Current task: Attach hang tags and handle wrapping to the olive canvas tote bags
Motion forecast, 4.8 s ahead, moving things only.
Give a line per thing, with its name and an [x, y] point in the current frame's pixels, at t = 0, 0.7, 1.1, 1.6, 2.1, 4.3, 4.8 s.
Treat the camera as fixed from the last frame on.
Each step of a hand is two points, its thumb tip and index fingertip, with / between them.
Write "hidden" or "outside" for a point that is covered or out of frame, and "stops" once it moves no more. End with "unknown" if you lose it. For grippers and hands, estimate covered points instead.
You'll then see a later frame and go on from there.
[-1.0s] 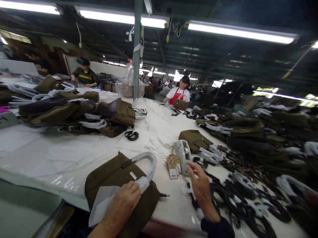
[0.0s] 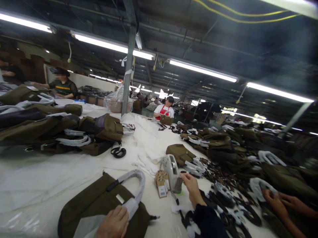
olive canvas tote bag: [103, 210] [104, 220] [104, 219] [105, 219] [105, 221] [106, 200] [105, 209]
white handle wrapping sheet: [101, 223] [95, 235] [95, 233] [95, 233] [93, 232] hidden hidden
left hand: [122, 218]/[128, 217] [123, 222]/[129, 221] [123, 223]/[130, 219] [121, 225]/[128, 222] [120, 218]/[124, 219] unknown

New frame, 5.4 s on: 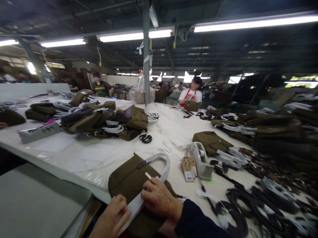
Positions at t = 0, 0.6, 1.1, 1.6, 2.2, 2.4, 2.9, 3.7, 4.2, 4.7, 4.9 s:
white handle wrapping sheet: [136, 205] [143, 203] [138, 208] [140, 206] [136, 207] [136, 207] [136, 206] [135, 206] [136, 205] [136, 203] [134, 199]
left hand: [128, 210]/[125, 217] [131, 218]/[131, 211] [133, 217]/[131, 205] [134, 213]/[132, 206] [132, 214]/[130, 204] [131, 214]/[130, 204] [130, 216]/[129, 204] [129, 210]/[130, 202] [131, 209]/[131, 203] [128, 206]/[131, 199] [123, 201]/[125, 199]
right hand: [145, 202]/[145, 198] [166, 183]/[162, 175] [206, 163]/[207, 165] [211, 170]/[212, 173] [182, 183]/[184, 186] [143, 209]/[147, 218] [133, 216]/[139, 224] [141, 215]/[147, 222] [135, 213]/[131, 210] [148, 212]/[142, 201] [173, 192]/[171, 188]

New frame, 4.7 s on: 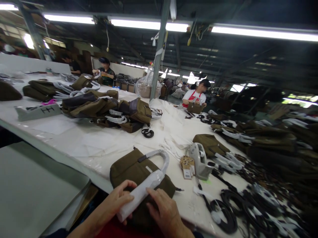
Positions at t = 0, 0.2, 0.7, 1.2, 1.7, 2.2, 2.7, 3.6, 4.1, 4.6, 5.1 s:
white handle wrapping sheet: [141, 193] [142, 188] [143, 187] [137, 192] stops
brown hang tag with barcode: hidden hidden [187, 166] [190, 170] [171, 173] [151, 188] [146, 186] [151, 196] [153, 200] [154, 191] [153, 188]
left hand: [136, 194]/[137, 189] [130, 190]/[130, 188] [123, 188]/[121, 186] [119, 182]/[116, 178] [140, 167]/[142, 172] [154, 172]/[154, 171] [148, 164]/[148, 162] [146, 162]/[146, 157] [151, 154]/[147, 156] [148, 155]/[147, 157] [148, 155]/[147, 156]
right hand: [152, 202]/[147, 192] [176, 187]/[174, 183] [187, 174]/[191, 166] [190, 174]/[195, 165] [171, 182]/[172, 168] [156, 203]/[152, 178] [154, 197]/[151, 178] [170, 157]/[168, 161] [149, 160]/[151, 164] [147, 159]/[149, 161] [146, 160]/[146, 159]

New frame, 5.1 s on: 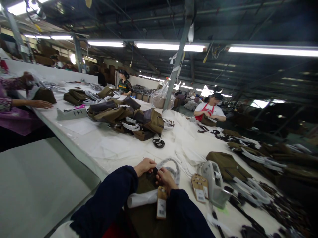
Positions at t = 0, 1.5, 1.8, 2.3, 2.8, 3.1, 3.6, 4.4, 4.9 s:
brown hang tag with barcode: [161, 204] [147, 185] [148, 189] [151, 189] [156, 194] [159, 195] [164, 183] stops
left hand: [158, 167]/[158, 167] [153, 166]/[151, 171] [154, 168]/[153, 173] [151, 174]/[154, 172] [154, 186]/[155, 193] [153, 186]/[155, 189] [152, 171]/[151, 173] stops
right hand: [156, 172]/[156, 171] [148, 177]/[150, 172] [156, 167]/[155, 164] [156, 166]/[156, 168] [156, 166]/[157, 168] [158, 166]/[158, 168] [155, 175]/[154, 175] stops

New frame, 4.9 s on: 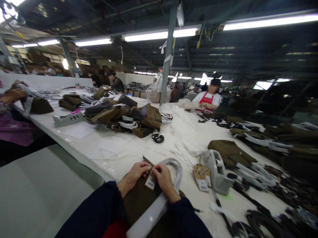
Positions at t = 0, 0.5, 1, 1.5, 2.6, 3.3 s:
olive canvas tote bag: [150, 200] [150, 200] [150, 200] [150, 200] [150, 200] [152, 194]
left hand: [151, 168]/[151, 169] [152, 167]/[151, 169] [154, 166]/[152, 170] [154, 168]/[151, 171] [152, 167]/[151, 170] [133, 163]/[132, 163]
right hand: [153, 170]/[154, 172] [154, 169]/[154, 171] [155, 169]/[156, 171] [155, 171]/[155, 173] [164, 167]/[162, 164] [176, 159]/[179, 161]

